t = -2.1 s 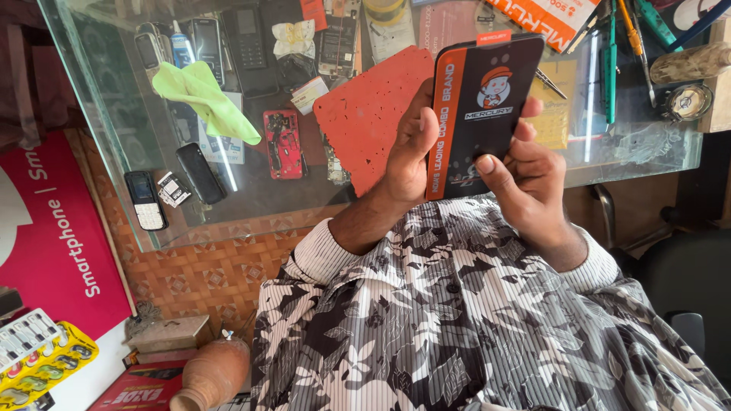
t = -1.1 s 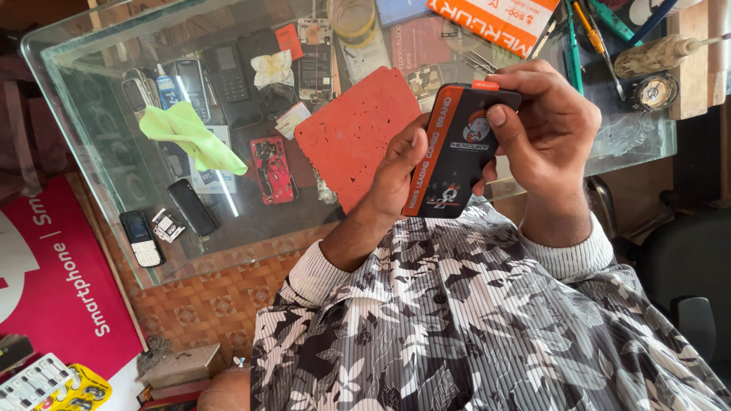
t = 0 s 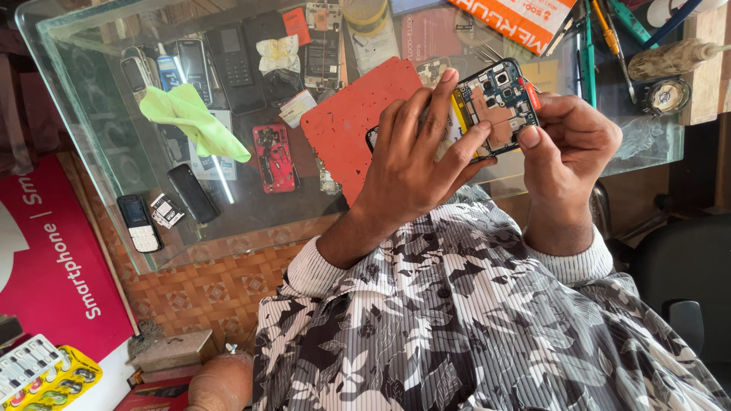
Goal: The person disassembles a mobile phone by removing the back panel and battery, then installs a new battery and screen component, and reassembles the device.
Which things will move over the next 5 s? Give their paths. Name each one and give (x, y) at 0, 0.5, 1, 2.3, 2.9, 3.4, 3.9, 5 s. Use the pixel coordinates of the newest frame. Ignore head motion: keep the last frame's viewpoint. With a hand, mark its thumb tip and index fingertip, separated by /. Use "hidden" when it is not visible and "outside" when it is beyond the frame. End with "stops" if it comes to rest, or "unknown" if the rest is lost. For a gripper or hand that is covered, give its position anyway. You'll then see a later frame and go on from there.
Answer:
smartphone with open back and Mercury screen film: (463, 116) (473, 115) (423, 113) (405, 126) (403, 138) (408, 136) (414, 139) (395, 124)
thin metal pry tool: hidden hidden hidden (516, 66) (452, 113) (442, 102) (439, 106) hidden
left hand: (496, 159)/(482, 116) (482, 167)/(473, 128) (372, 108)/(415, 73) (382, 84)/(406, 72) (381, 93)/(444, 85) (390, 90)/(452, 80) (397, 91)/(456, 85) (367, 87)/(412, 55)
right hand: (528, 129)/(530, 108) (548, 131)/(532, 108) (444, 154)/(455, 125) (514, 83)/(526, 79) (450, 122)/(465, 107) (423, 129)/(424, 116) (423, 133)/(421, 122) (433, 152)/(444, 129)

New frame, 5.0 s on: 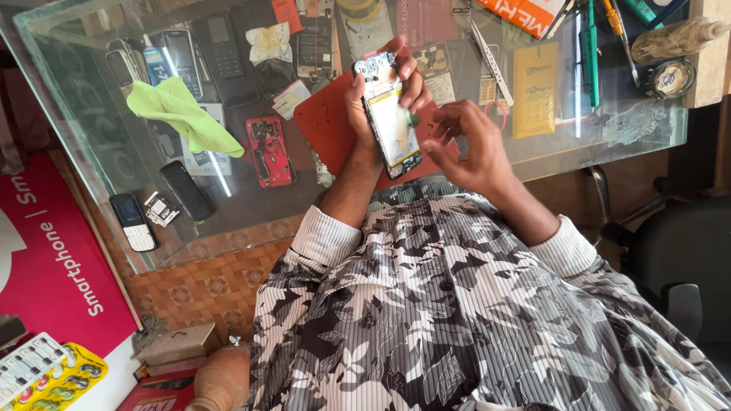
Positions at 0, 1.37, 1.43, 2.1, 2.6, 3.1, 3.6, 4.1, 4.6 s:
smartphone with open back and Mercury screen film: (388, 114) (418, 117) (418, 118) (388, 110) (324, 147) (329, 179) hidden hidden hidden
left hand: (358, 75)/(404, 40) (390, 76)/(428, 47) (392, 76)/(429, 48) (360, 85)/(345, 52) (306, 152)/(281, 148) (308, 186)/(297, 190) (340, 268)/(340, 267) (365, 228)/(365, 227) (362, 223)/(358, 223)
right hand: (428, 142)/(440, 117) (439, 109)/(432, 94) (440, 109)/(433, 96) (398, 135)/(394, 101) (346, 138)/(337, 126) (342, 162)/(331, 145) (355, 265)/(351, 257) (368, 204)/(359, 180) (389, 184)/(386, 174)

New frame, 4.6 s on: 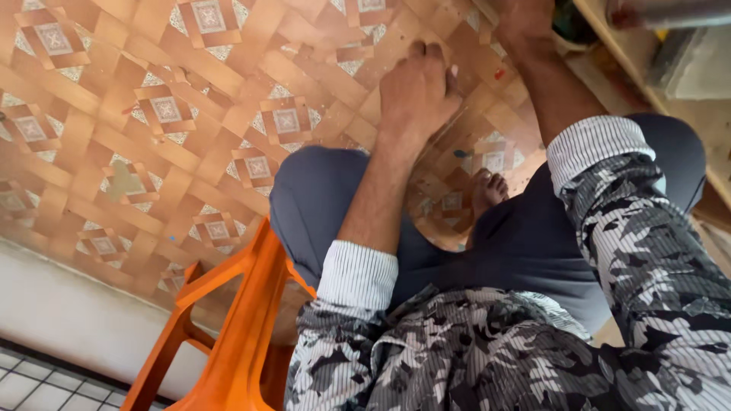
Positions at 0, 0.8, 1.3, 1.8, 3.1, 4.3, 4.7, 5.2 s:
silver-backed screen panel with orange flex cable: hidden (491, 40) (484, 29) hidden (683, 265) hidden hidden hidden
wooden drawer: (531, 29) (494, 63) (504, 59) (495, 47) (478, 11) hidden hidden hidden
left hand: (452, 74)/(435, 63) (444, 53)/(435, 43) (445, 49)/(432, 35) (450, 45)/(439, 56) (558, 43)/(550, 44) unknown
right hand: (500, 28)/outside (476, 101)/(480, 100) (470, 18)/(502, 4) unknown

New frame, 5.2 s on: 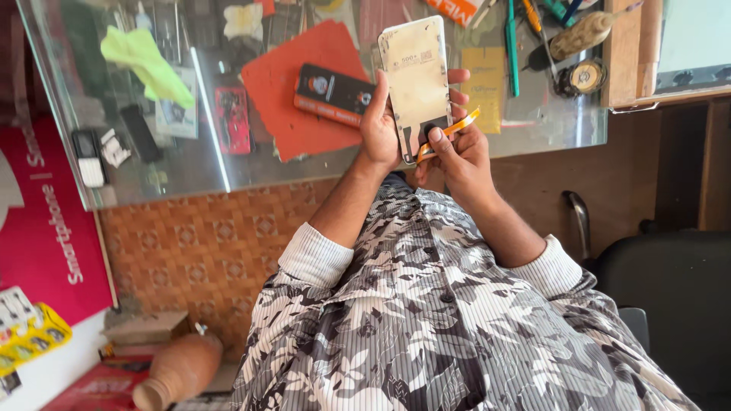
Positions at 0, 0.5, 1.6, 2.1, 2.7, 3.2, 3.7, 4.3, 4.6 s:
smartphone with open back and Mercury screen film: (338, 96) (338, 96) (364, 95) (361, 107) (355, 107) (359, 108) (360, 53) (403, 73) (420, 90)
silver-backed screen panel with orange flex cable: (417, 88) (435, 68) (531, 11) hidden hidden hidden hidden hidden hidden
left hand: (375, 70)/(446, 61) (406, 40)/(463, 47) (338, 73)/(323, 55) (361, 115)/(325, 58) (344, 136)/(339, 80) (350, 109)/(333, 84) (371, 75)/(368, 25) (403, 96)/(399, 45) (414, 113)/(415, 67)
right hand: (436, 130)/(432, 119) (445, 118)/(438, 111) (546, 35)/(537, 36) (585, 14)/outside (402, 103)/(411, 80) (374, 124)/(381, 108) (373, 118)/(381, 94) (459, 88)/(467, 73) (452, 86)/(463, 66)

